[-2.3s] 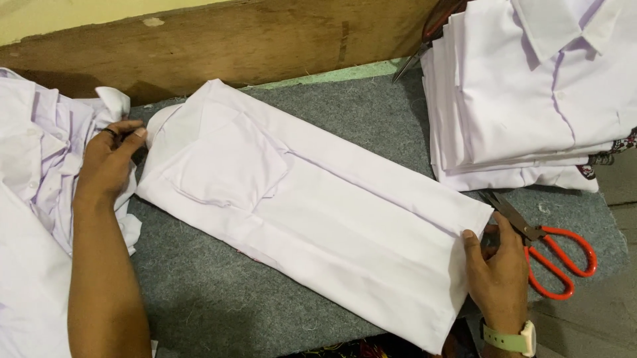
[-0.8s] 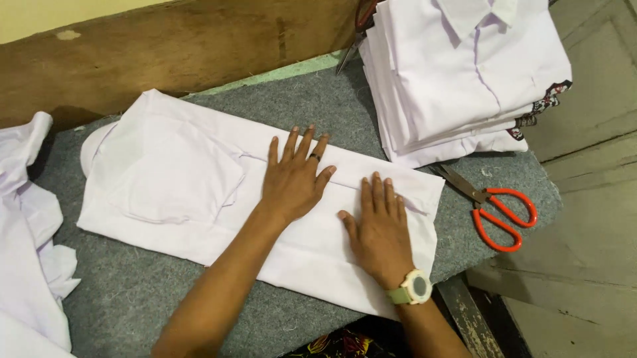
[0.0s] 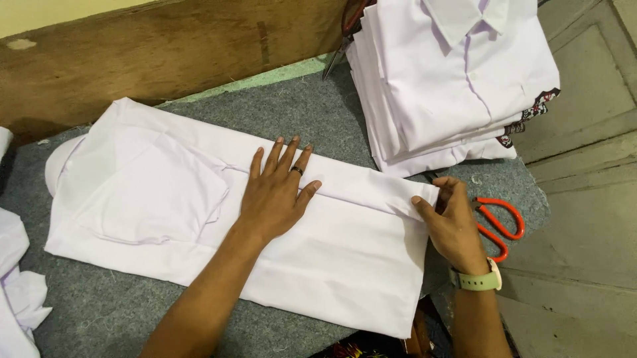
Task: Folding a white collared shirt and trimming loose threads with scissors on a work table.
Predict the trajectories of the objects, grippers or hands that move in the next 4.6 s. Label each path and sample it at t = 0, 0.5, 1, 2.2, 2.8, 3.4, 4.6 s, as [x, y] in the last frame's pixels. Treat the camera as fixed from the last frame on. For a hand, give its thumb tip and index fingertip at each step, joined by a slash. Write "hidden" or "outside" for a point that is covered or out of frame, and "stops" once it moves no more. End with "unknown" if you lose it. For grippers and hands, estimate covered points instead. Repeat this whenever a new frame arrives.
left hand: [318, 181]/[308, 149] [318, 182]/[309, 150] [318, 192]/[319, 188] [304, 173]/[310, 178] [261, 168]/[271, 163] [295, 174]/[294, 150] [346, 174]/[334, 140]
right hand: [418, 199]/[436, 182] [416, 213]/[433, 183] [409, 212]/[411, 201] [430, 202]/[428, 204] [424, 216]/[420, 212] [429, 211]/[426, 203] [379, 207]/[407, 182]

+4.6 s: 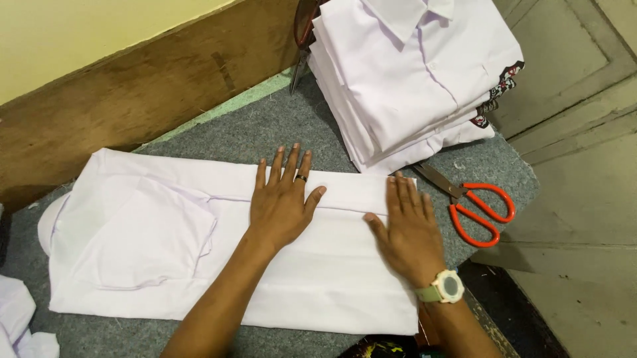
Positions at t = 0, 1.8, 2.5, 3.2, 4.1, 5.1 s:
left hand: [324, 186]/[308, 154] outside/[270, 330] outside outside [391, 318]/[398, 273] [321, 239]/[336, 227]
right hand: [362, 213]/[388, 182] [412, 288]/[418, 289] [411, 285]/[419, 284] [411, 297]/[420, 282] [409, 297]/[425, 277] [370, 298]/[387, 253]

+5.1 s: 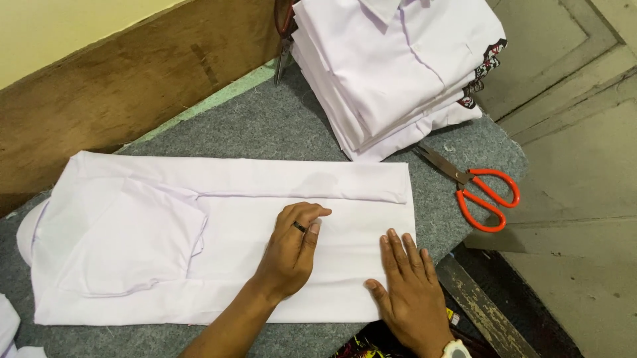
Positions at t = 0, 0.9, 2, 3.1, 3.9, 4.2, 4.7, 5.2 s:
white collared shirt: [224, 242] [230, 238] [135, 272] [134, 249] [174, 229] [237, 211] [250, 211] [245, 210]
left hand: [314, 226]/[329, 214] [425, 313]/[423, 311] [92, 327]/[80, 312] [2, 316]/[2, 321] [45, 258]/[46, 256] [121, 180]/[121, 175] [215, 333]/[198, 309] [223, 330]/[219, 327]
right hand: [368, 284]/[382, 238] [412, 177]/[416, 161] [179, 111]/[160, 127] [90, 155]/[85, 140] [276, 176]/[290, 183] [344, 223]/[356, 234] [350, 239]/[355, 249] [259, 197]/[251, 181]

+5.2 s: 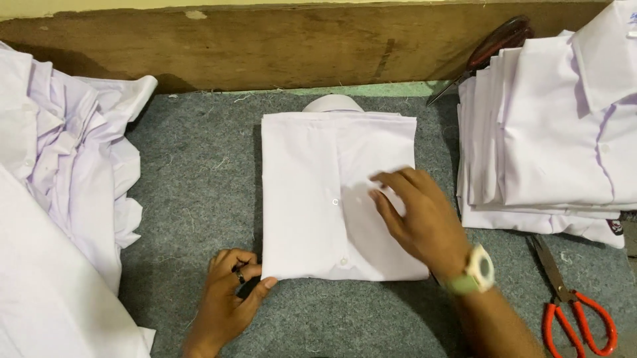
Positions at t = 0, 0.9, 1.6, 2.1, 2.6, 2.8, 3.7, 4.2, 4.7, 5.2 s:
left hand: [273, 281]/[269, 276] [272, 274]/[267, 279] [272, 273]/[263, 280] [280, 236]/[270, 213] [338, 129]/[329, 117] [338, 127]/[332, 127] [345, 119]/[336, 120] [353, 120]/[340, 108] [334, 117]/[328, 99] [316, 252]/[300, 205]
right hand: [374, 195]/[373, 177] [318, 121]/[323, 110] [293, 310]/[286, 258] [300, 295]/[296, 245] [302, 294]/[299, 247] [302, 293]/[299, 245] [301, 293]/[299, 244] [301, 292]/[299, 242] [305, 292]/[298, 242] [317, 262]/[316, 211]

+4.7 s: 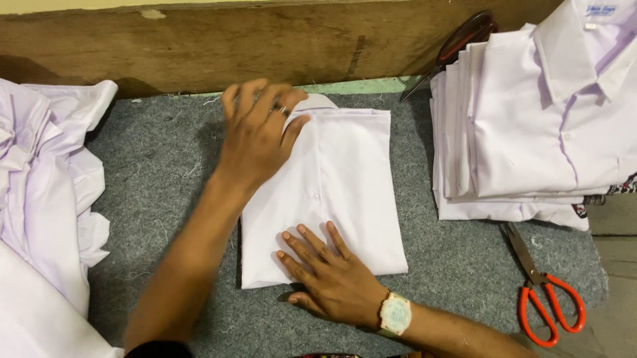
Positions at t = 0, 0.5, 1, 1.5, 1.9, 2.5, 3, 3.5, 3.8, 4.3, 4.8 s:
left hand: [307, 119]/[299, 100] [297, 256]/[278, 210] [299, 253]/[276, 206] [251, 263]/[238, 249] [248, 274]/[240, 267] [244, 282]/[241, 282] [255, 236]/[244, 207] [296, 130]/[295, 112] [287, 127]/[286, 116] [278, 120]/[277, 116] [280, 122]/[279, 121]
right hand: [287, 298]/[277, 249] [298, 267]/[294, 215] [306, 225]/[304, 178] [257, 141]/[250, 113] [234, 124]/[242, 123] [230, 132]/[240, 120] [317, 93]/[321, 88] [329, 128]/[324, 109] [339, 123]/[340, 113] [337, 111]/[338, 107] [331, 119]/[336, 117]

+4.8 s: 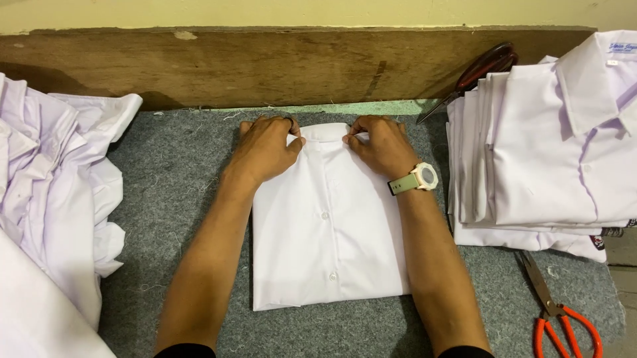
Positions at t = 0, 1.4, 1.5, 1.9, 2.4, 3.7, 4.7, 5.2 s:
left hand: [298, 140]/[297, 138] [315, 136]/[307, 127] [312, 136]/[308, 120] [331, 138]/[320, 114] [396, 166]/[403, 132] [254, 314]/[238, 279] [258, 310]/[255, 317] [261, 303]/[257, 301]
right hand: [348, 138]/[352, 137] [339, 134]/[343, 115] [332, 134]/[332, 118] [264, 275]/[262, 257] [272, 324]/[253, 278] [416, 246]/[416, 225] [401, 262]/[420, 265] [332, 206]/[329, 190]

